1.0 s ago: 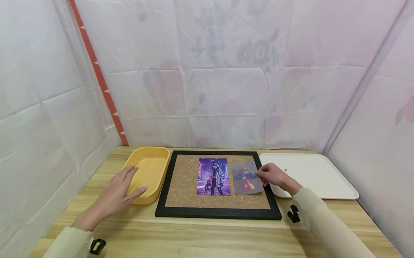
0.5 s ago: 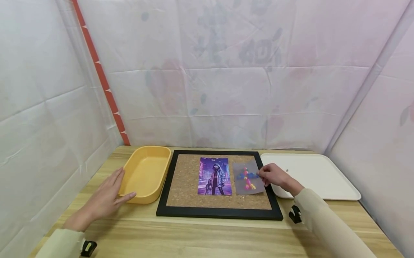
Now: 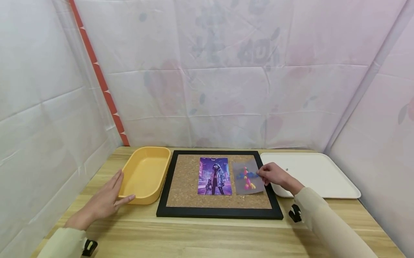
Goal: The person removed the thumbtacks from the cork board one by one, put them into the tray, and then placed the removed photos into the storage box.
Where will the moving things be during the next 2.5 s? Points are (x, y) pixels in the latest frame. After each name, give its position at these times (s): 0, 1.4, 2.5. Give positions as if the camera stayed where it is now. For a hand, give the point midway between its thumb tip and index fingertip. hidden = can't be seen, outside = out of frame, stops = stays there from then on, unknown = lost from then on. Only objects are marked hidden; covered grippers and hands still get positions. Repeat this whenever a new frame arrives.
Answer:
gray photo with a colorful balloon figure: (248, 177) (248, 173) (234, 168)
right hand: (263, 177) (263, 173) (249, 166)

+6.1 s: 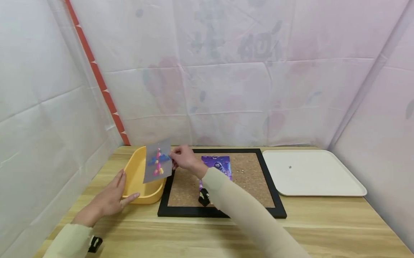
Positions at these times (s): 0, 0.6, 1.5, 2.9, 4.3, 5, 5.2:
gray photo with a colorful balloon figure: (158, 161) (145, 168) (143, 170) (142, 176) (145, 178) stops
right hand: (171, 158) (157, 166) (152, 169) (155, 175) (173, 183) (209, 177) (215, 176)

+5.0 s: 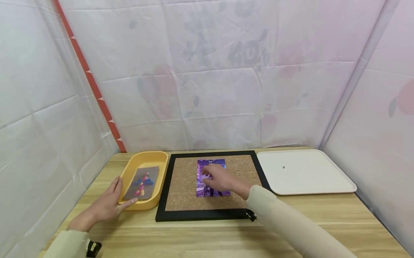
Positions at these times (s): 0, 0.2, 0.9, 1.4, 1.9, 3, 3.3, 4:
left hand: (130, 190) (130, 190) (134, 188) (155, 179) (179, 177) (203, 181) (205, 182) unknown
right hand: (206, 179) (211, 178) (232, 174) (237, 169) (234, 165) (227, 159) (223, 158) (218, 159)

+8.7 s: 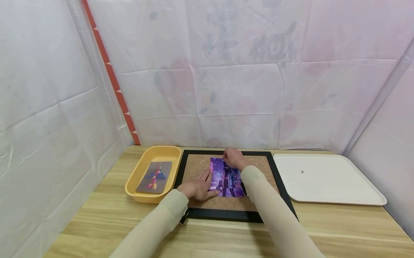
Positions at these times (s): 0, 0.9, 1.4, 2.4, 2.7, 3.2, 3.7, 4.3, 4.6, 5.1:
small metal thumbtack: (224, 160) (224, 160) (224, 160) (224, 160) (224, 160) (225, 159) (229, 157) (238, 158) (241, 159) (249, 161)
right hand: (229, 160) (228, 159) (228, 160) (229, 161) (229, 161) (230, 160) (232, 158) (242, 160) (246, 161) (254, 163)

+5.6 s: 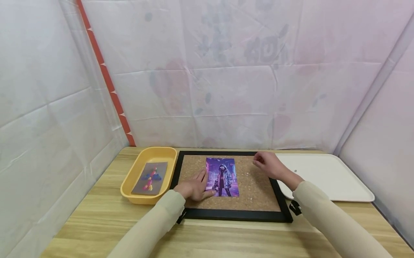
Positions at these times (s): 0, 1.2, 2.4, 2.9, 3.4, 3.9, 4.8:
small metal thumbtack: (253, 161) (275, 161) (292, 168) (293, 172) (292, 175) (293, 176) hidden
right hand: (259, 163) (282, 163) (301, 171) (302, 175) (302, 177) (302, 177) (289, 170)

